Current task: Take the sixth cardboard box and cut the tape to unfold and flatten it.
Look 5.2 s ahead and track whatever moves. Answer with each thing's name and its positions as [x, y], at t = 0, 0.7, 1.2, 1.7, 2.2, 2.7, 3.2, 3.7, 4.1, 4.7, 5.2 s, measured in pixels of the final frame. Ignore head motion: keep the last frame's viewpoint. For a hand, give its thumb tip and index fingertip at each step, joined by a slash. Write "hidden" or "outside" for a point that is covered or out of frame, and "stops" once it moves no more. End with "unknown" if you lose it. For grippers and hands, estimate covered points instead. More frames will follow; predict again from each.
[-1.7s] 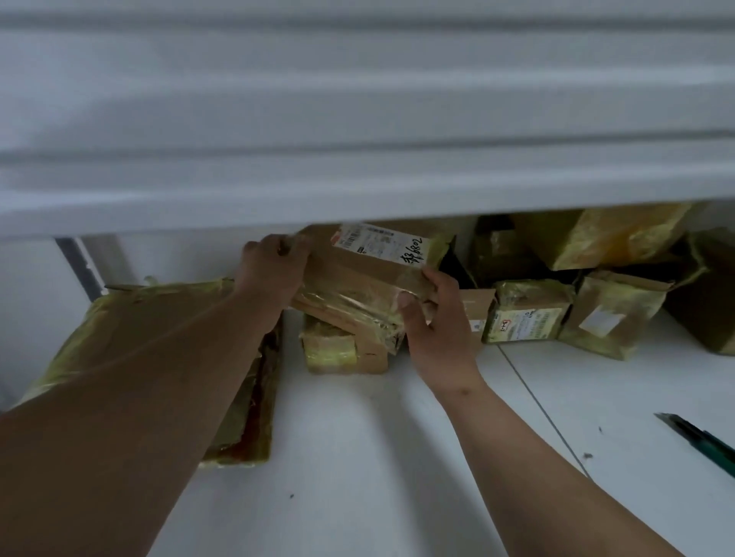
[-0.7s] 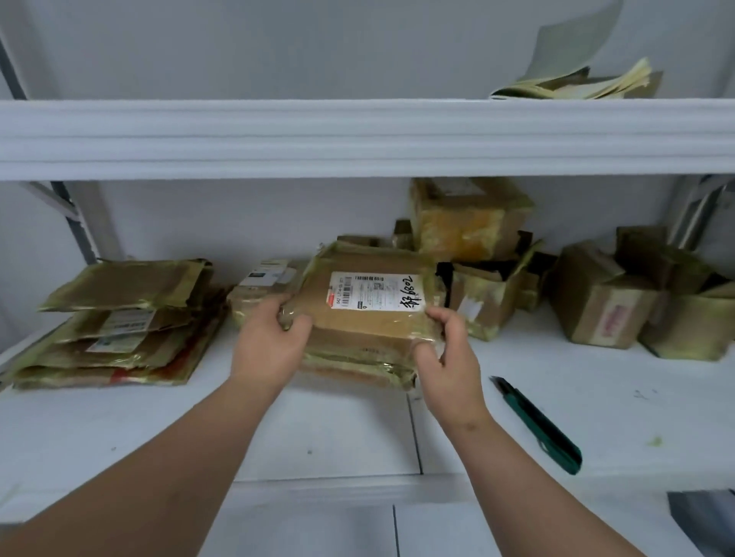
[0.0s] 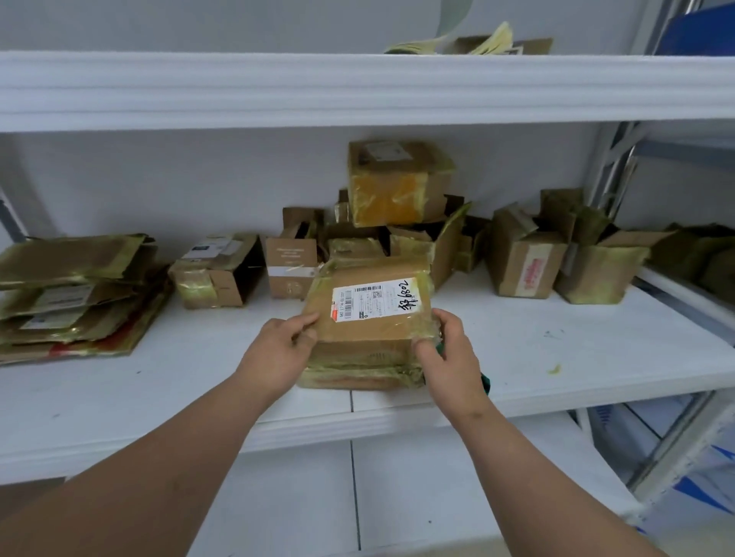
taped cardboard box with handwritten 6802 label: [367, 322] [397, 322] [395, 318] [393, 310] [388, 304] [387, 303] [395, 301] [387, 303] [403, 311] stops
green utility knife: [485, 382] [435, 360] [456, 345] [437, 331] [434, 319] [427, 317] [431, 336] [437, 354] [440, 342] [449, 370] [437, 365]
left hand: [313, 325]/[318, 310] [440, 335]/[400, 298] [429, 315]/[405, 292] [422, 289]/[409, 274] [419, 273]/[406, 266] [419, 267]/[405, 263] [433, 270]/[411, 270] [421, 267]/[401, 266] [427, 294]/[402, 278] [418, 309]/[391, 289] [416, 312]/[395, 289]
right hand: [414, 333]/[423, 310] [477, 374]/[473, 363] [504, 360]/[502, 350] [478, 326]/[479, 335] [463, 311]/[455, 309] [457, 309]/[449, 309] [469, 327]/[461, 332] [472, 341]/[472, 348] [470, 335]/[477, 342] [476, 341]/[468, 331] [465, 339]/[455, 323]

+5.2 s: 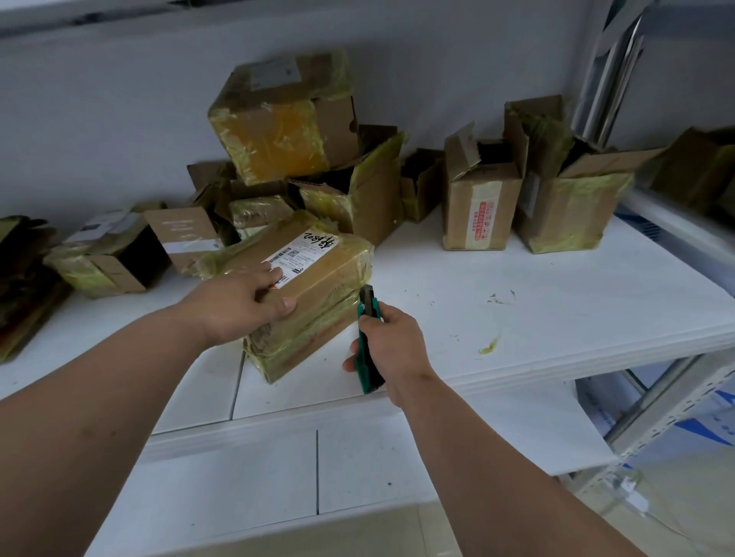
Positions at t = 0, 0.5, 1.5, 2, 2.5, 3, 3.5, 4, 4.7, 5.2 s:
taped cardboard box with handwritten 6802 label: [296, 293] [295, 293] [283, 297] [285, 297] [276, 307] [277, 308] [275, 308] [277, 306] stops
green utility knife: [367, 340] [348, 348] [342, 388] [354, 415] [412, 401] [375, 359] [371, 360] [366, 367] [397, 327] [397, 324]
left hand: [297, 296]/[284, 264] [297, 296]/[285, 265] [270, 327]/[277, 281] [292, 316]/[285, 277] [329, 304]/[296, 275] [309, 311]/[296, 274] [309, 309]/[296, 274] [310, 308]/[296, 279] [341, 295]/[293, 290] [271, 331]/[291, 280]
right hand: [368, 322]/[359, 302] [348, 332]/[338, 320] [334, 370]/[319, 349] [348, 399]/[328, 368] [412, 391]/[393, 352] [384, 373]/[376, 330] [386, 382]/[377, 344] [372, 388]/[368, 338] [407, 343]/[405, 305] [415, 339]/[412, 322]

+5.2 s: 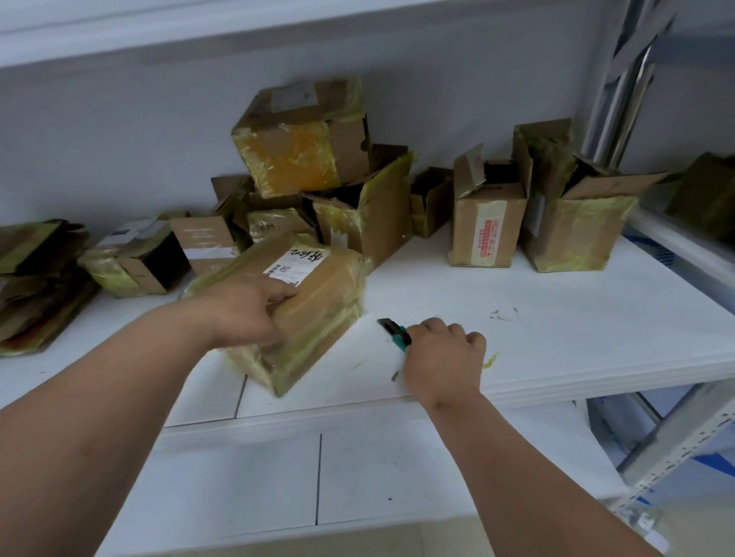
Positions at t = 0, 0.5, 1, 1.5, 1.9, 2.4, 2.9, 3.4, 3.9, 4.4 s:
taped cardboard box with handwritten 6802 label: [287, 308] [267, 307] [257, 305] [265, 306] [255, 311] [244, 313] [247, 318] [275, 310] [268, 306] [262, 332]
green utility knife: [399, 335] [431, 357] stops
left hand: [277, 334]/[299, 287] [257, 341]/[245, 290] [235, 320]/[234, 317] [212, 290]/[215, 299] [196, 292]/[201, 297] [182, 295]/[186, 303] [184, 290]/[186, 299] [227, 276]/[223, 290] [225, 325]/[186, 272] [199, 352]/[228, 339]
right hand: [415, 351]/[414, 334] [327, 326]/[324, 316] [351, 311]/[334, 299] [294, 326]/[338, 289] [297, 352]/[337, 295] [321, 340]/[323, 325] [346, 351]/[326, 340] [315, 312]/[350, 276] [336, 302]/[335, 282] [338, 305]/[311, 314]

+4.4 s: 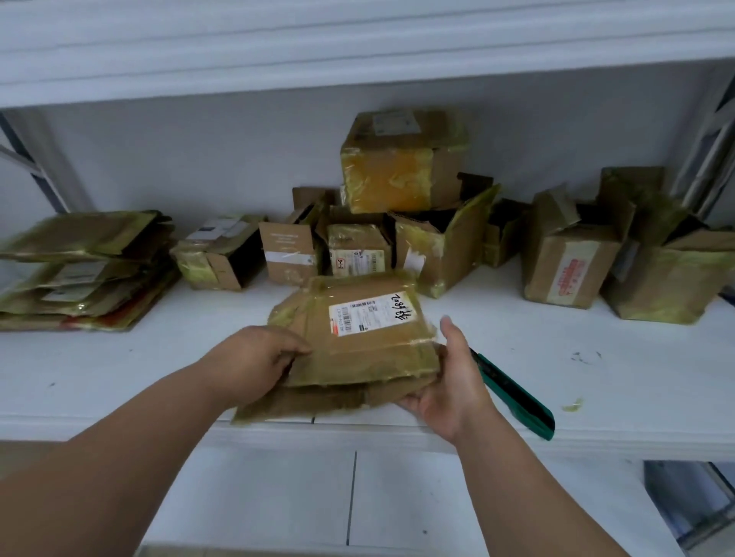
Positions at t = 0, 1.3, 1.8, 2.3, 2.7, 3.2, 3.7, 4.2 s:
taped cardboard box with handwritten 6802 label: [350, 342] [343, 362] [348, 366] [343, 363] [339, 363] [338, 364] [334, 366] [341, 380]
left hand: [290, 353]/[315, 344] [320, 346]/[318, 319] [338, 331]/[335, 304] [321, 345]/[321, 313] [312, 361]/[311, 328] [330, 378]/[333, 343] [310, 405]/[320, 361] [316, 441]/[319, 376]
right hand: [430, 326]/[398, 331] [354, 350]/[376, 325] [359, 329]/[375, 299] [359, 329]/[379, 305] [329, 370]/[351, 334] [358, 379]/[370, 346] [359, 385]/[373, 352] [377, 398]/[383, 364]

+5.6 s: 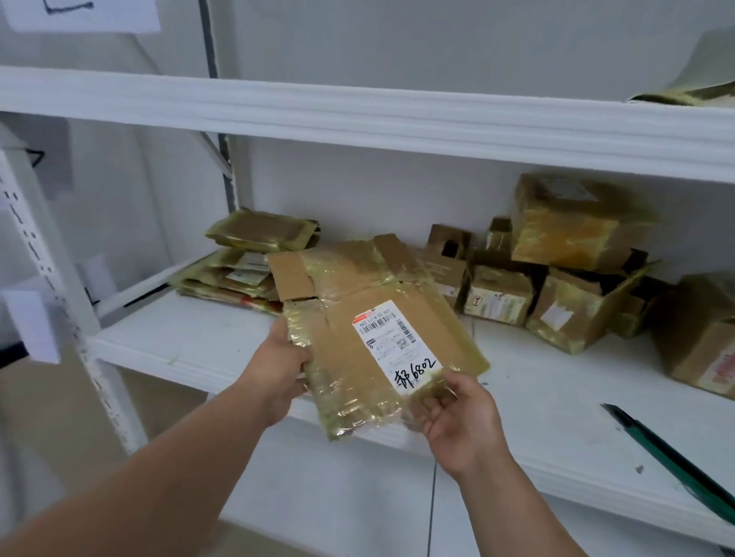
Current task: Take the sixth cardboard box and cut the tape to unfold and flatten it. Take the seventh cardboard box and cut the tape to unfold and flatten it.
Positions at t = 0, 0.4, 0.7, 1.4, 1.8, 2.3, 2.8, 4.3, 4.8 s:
taped cardboard box with handwritten 6802 label: [370, 331] [329, 304] [310, 268] [278, 209] [287, 264] [289, 281] [286, 274] [263, 241] [263, 241]
small taped cardboard box with black-and-white label: [370, 265] [370, 265] [370, 265] [370, 265] [370, 265] [370, 265] [370, 265] [367, 287] [386, 302]
left hand: [311, 354]/[317, 313] [264, 288]/[261, 281] [258, 293]/[256, 254] [193, 205]/[203, 206] [222, 248]/[230, 232] [243, 271]/[242, 254] [242, 271]/[242, 256] [351, 283]/[354, 263] [357, 322]/[369, 290]
right hand: [429, 375]/[426, 368] [377, 331]/[378, 316] [353, 289]/[356, 278] [279, 230]/[297, 210] [265, 254]/[278, 255] [250, 274]/[267, 262] [248, 279]/[265, 268] [392, 307]/[389, 293] [408, 332]/[412, 317]

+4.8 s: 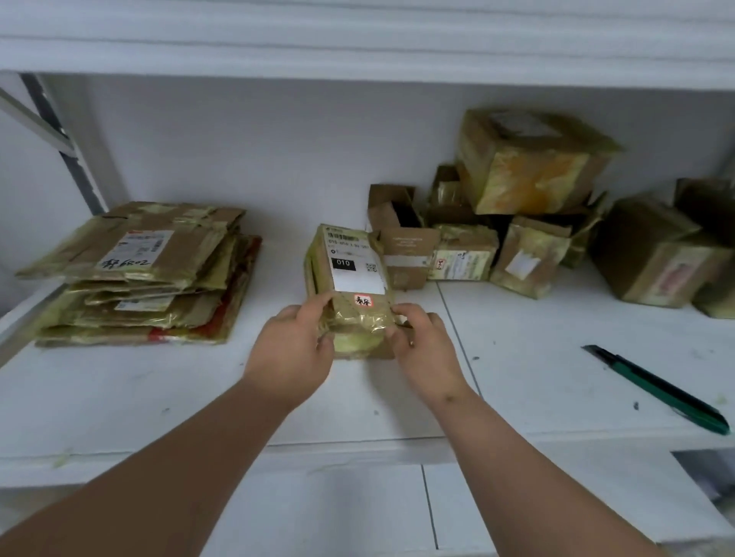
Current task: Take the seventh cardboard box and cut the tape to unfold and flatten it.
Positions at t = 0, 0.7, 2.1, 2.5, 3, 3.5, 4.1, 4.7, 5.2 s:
green utility knife: [660, 390] [660, 390] [643, 324] [649, 332] [634, 346] [651, 355] [671, 343] [648, 384] [631, 379]
small taped cardboard box with black-and-white label: [350, 293] [501, 326] [542, 334] [539, 337] [531, 346] [532, 346] [528, 348] [508, 337] [499, 351]
left hand: [327, 333]/[332, 288] [587, 337]/[588, 291] [646, 359]/[584, 293] [645, 368]/[585, 297] [626, 370]/[564, 305] [629, 373]/[566, 307] [607, 391]/[581, 305] [557, 355]/[522, 284] [545, 342]/[522, 293]
right hand: [391, 328]/[388, 307] [586, 323]/[582, 319] [653, 340]/[639, 331] [649, 343]/[652, 350] [636, 354]/[637, 358] [652, 368]/[666, 375] [661, 354]/[656, 347] [621, 359]/[629, 350] [625, 358]/[611, 353]

